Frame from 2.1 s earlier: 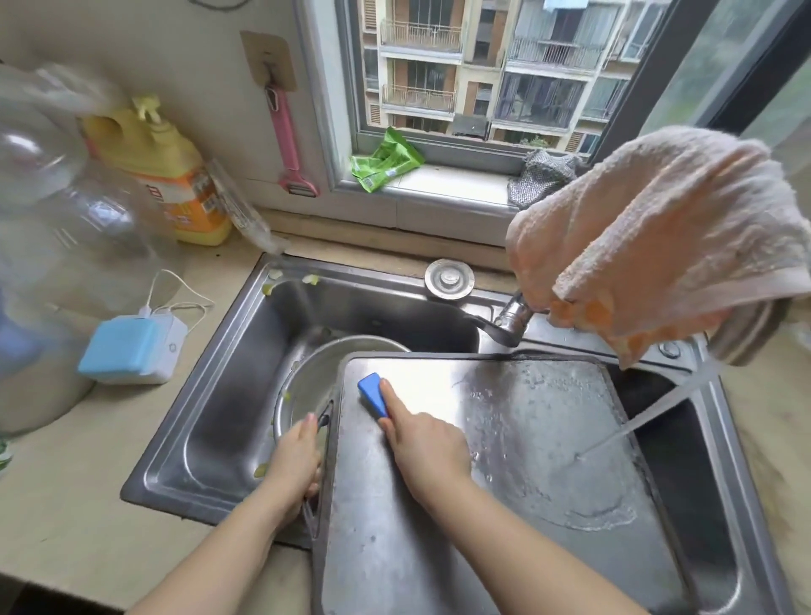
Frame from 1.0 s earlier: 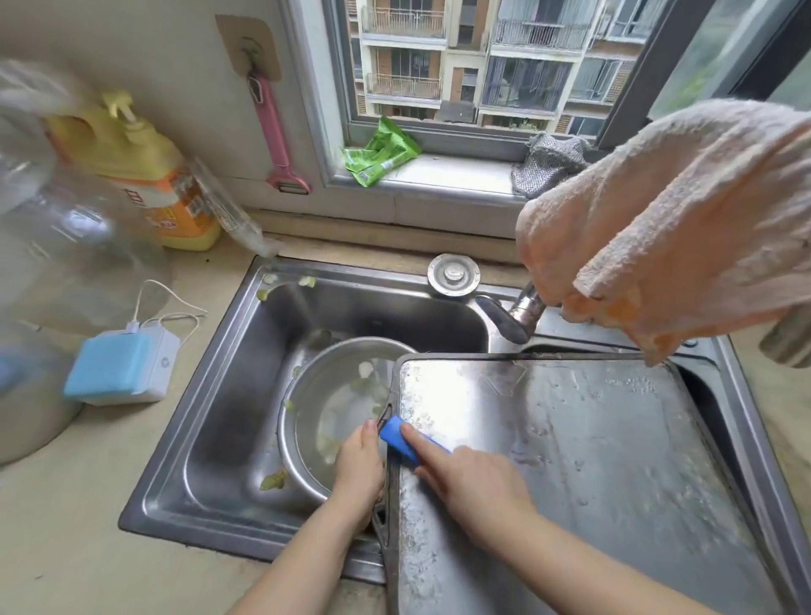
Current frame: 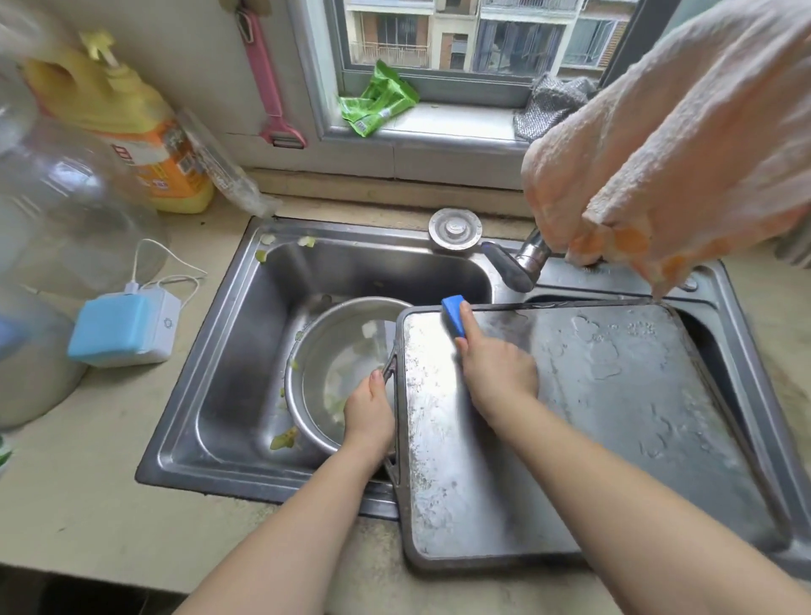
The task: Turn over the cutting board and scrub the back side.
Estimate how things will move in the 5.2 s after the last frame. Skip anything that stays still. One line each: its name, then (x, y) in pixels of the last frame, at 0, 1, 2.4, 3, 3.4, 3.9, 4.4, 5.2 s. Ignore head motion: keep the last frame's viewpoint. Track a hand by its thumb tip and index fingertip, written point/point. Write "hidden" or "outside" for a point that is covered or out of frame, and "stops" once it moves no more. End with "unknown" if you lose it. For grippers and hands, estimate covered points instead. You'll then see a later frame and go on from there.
stainless steel cutting board: (570, 418) (588, 424) (596, 409) (589, 411) (590, 410) (597, 412) (581, 419) (589, 413)
blue and red scrub brush: (455, 318) (513, 455) (600, 429) (590, 323) (585, 312) (653, 422) (705, 482) (725, 389)
left hand: (372, 369)/(394, 389) (406, 354)/(413, 371) (567, 476)/(542, 392) (565, 477)/(539, 392) (564, 475)/(541, 392) (565, 477)/(540, 393) (665, 471)/(635, 395) (670, 478)/(636, 396)
right hand: (453, 343)/(455, 306) (509, 505)/(531, 450) (600, 446)/(602, 397) (598, 347)/(596, 309) (592, 333)/(588, 298) (648, 453)/(666, 407) (708, 519)/(726, 464) (734, 408)/(725, 364)

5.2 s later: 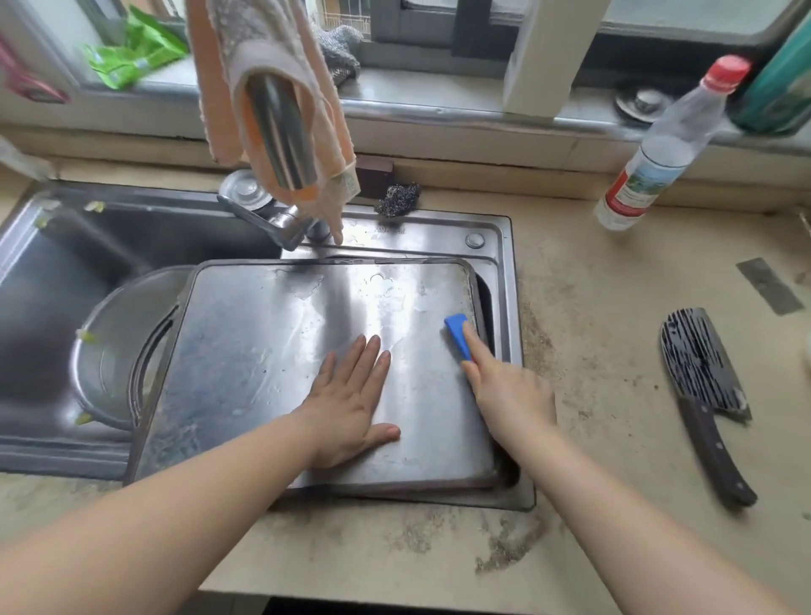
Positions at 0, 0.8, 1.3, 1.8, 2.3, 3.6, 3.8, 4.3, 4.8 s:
stainless steel cutting board: (327, 365) (326, 355) (332, 356) (329, 355) (327, 358) (331, 358) (332, 364) (309, 354) (307, 347)
blue and red scrub brush: (460, 337) (460, 426) (476, 380) (474, 415) (478, 333) (409, 375) (485, 355) (475, 475) (495, 450)
left hand: (399, 423)/(382, 348) (395, 406)/(385, 345) (392, 410)/(380, 359) (394, 407)/(384, 351) (390, 404)/(382, 352) (373, 391)/(376, 341) stops
right hand: (463, 355)/(464, 314) (462, 457)/(453, 401) (472, 410)/(476, 355) (470, 426)/(469, 371) (475, 347)/(476, 303) (423, 385)/(433, 333) (477, 371)/(485, 325) (432, 499)/(478, 456) (479, 463)/(523, 430)

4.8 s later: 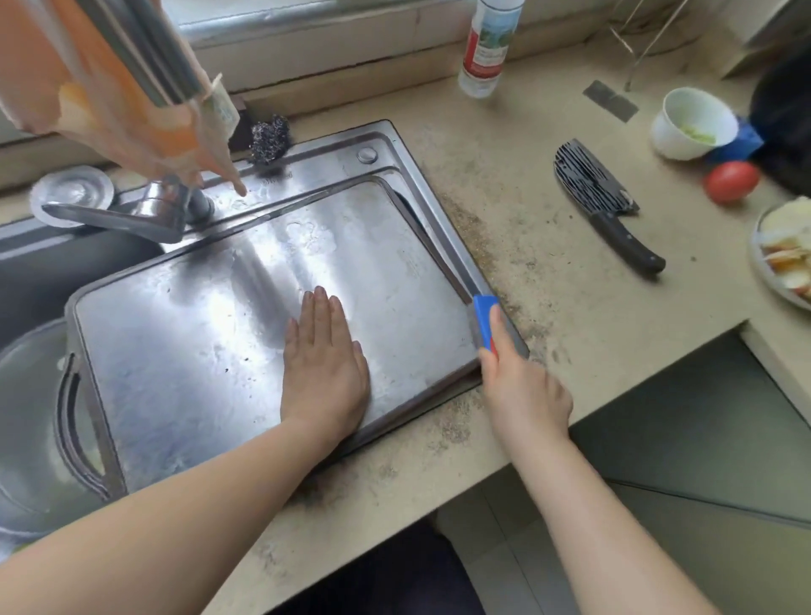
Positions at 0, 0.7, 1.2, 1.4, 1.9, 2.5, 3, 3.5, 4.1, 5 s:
stainless steel cutting board: (266, 323) (270, 321) (273, 326) (275, 326) (281, 324) (271, 337) (264, 349) (258, 350) (287, 307) (305, 299)
blue and red scrub brush: (485, 325) (465, 321) (460, 284) (497, 352) (477, 311) (321, 439) (306, 437) (371, 394) (317, 373) (330, 363)
left hand: (350, 339)/(330, 294) (373, 341)/(363, 293) (373, 339)/(363, 291) (373, 339)/(361, 291) (372, 337)/(362, 292) (191, 419)/(155, 365) (111, 442)/(89, 410) (96, 455)/(95, 412) (151, 404)/(133, 371) (66, 224)/(75, 230)
right hand: (478, 342)/(499, 295) (458, 335)/(473, 285) (456, 306)/(462, 261) (494, 384)/(499, 329) (481, 335)/(495, 284) (333, 471)/(337, 403) (314, 472)/(308, 410) (365, 418)/(367, 361) (321, 397)/(325, 340) (336, 383)/(339, 330)

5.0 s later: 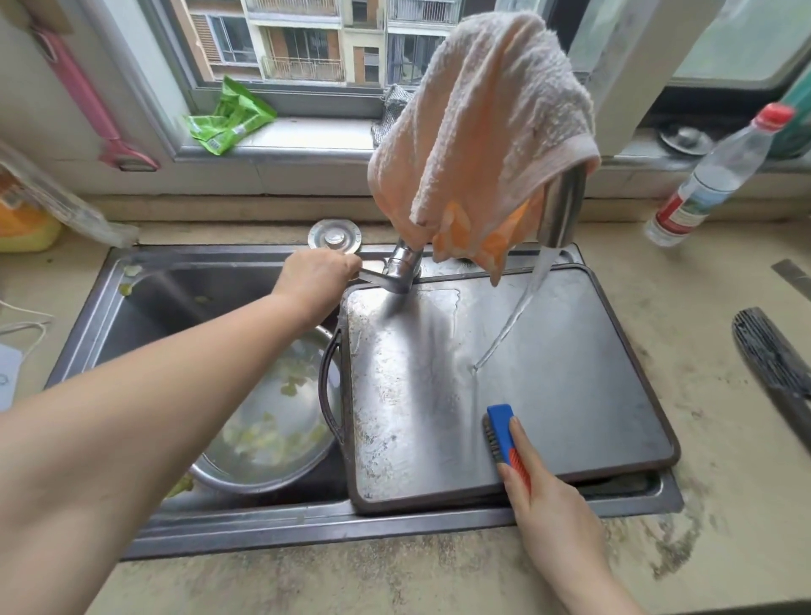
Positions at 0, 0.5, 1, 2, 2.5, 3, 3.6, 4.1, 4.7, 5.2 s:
blue and red scrub brush: (503, 437) (508, 412) (421, 371) (362, 299) (349, 333) (385, 320) (384, 316) (362, 441) (352, 375) (371, 476)
round steel bowl with water and vegetable scraps: (272, 425) (272, 425) (272, 425) (272, 425) (272, 425) (259, 401) (230, 384) (222, 382) stops
left hand: (349, 263)/(348, 268) (330, 284)/(319, 259) (333, 404)/(339, 393) (332, 402)/(339, 419) (329, 402)/(343, 415) (317, 403)/(369, 416) (298, 424)/(320, 411) (332, 420)/(355, 424) (332, 415)/(354, 420) (331, 407)/(353, 412)
right hand: (504, 457)/(518, 411) (507, 427)/(523, 387) (434, 390)/(427, 347) (366, 318)/(362, 285) (357, 358)/(354, 314) (387, 334)/(389, 296) (389, 330)/(393, 294) (358, 480)/(350, 420) (357, 404)/(357, 359) (363, 509)/(365, 454)

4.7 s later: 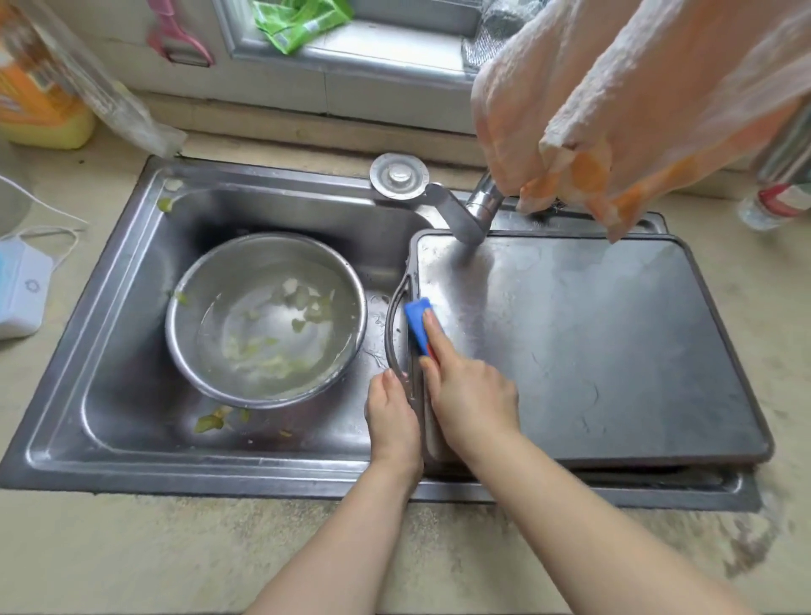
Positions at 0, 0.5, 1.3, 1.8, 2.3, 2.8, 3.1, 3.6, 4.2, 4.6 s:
stainless steel cutting board: (573, 342) (573, 341) (574, 343) (576, 343) (577, 341) (579, 341) (580, 341) (578, 341) (590, 345) (607, 343)
blue and red scrub brush: (419, 327) (442, 438) (445, 422) (510, 383) (453, 432) (432, 352) (433, 374) (447, 361) (501, 420) (442, 440)
left hand: (386, 369)/(411, 377) (388, 360)/(408, 368) (387, 359)/(410, 376) (386, 358)/(409, 378) (387, 359)/(410, 376) (390, 359)/(408, 380) (390, 356)/(407, 380) (388, 358)/(409, 379) (406, 386)/(398, 392) (478, 457)/(407, 423)
right hand: (423, 359)/(427, 310) (429, 472)/(440, 414) (442, 458)/(448, 397) (501, 414)/(518, 363) (453, 463)/(464, 404) (427, 384)/(433, 334) (432, 380)/(443, 327) (448, 396)/(455, 340) (519, 443)/(506, 400) (462, 437)/(429, 408)

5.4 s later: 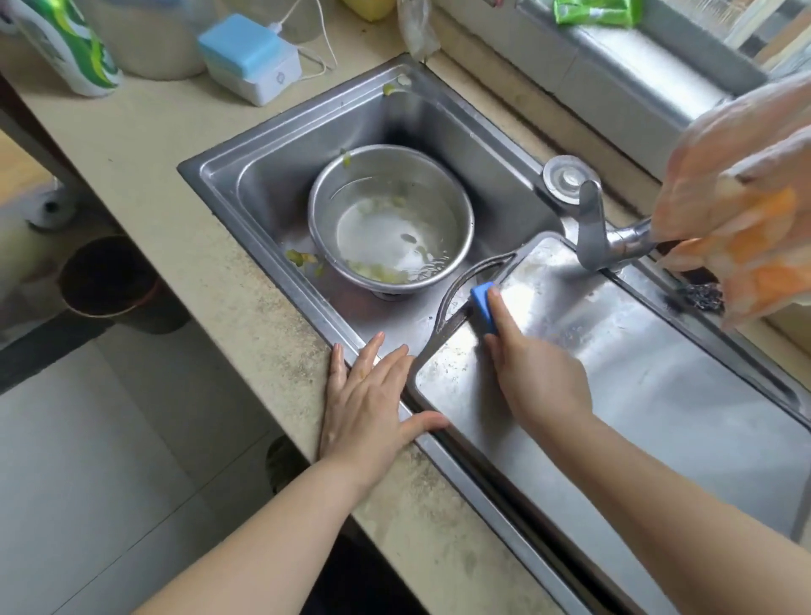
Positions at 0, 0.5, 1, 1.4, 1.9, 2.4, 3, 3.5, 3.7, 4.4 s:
blue and red scrub brush: (484, 309) (466, 408) (494, 328) (437, 401) (522, 325) (500, 370) (469, 376) (468, 339) (427, 365) (493, 452)
left hand: (459, 411)/(416, 344) (459, 412)/(415, 349) (458, 414)/(415, 352) (451, 416)/(416, 349) (463, 420)/(419, 351) (463, 420)/(417, 352) (461, 417)/(418, 358) (459, 422)/(417, 358) (451, 411)/(422, 370) (460, 428)/(418, 354)
right hand: (488, 334)/(487, 284) (475, 419)/(462, 365) (492, 352)/(495, 304) (439, 423)/(437, 367) (523, 346)/(528, 305) (502, 390)/(491, 334) (482, 399)/(473, 347) (475, 364)/(474, 312) (436, 386)/(427, 335) (508, 491)/(499, 431)

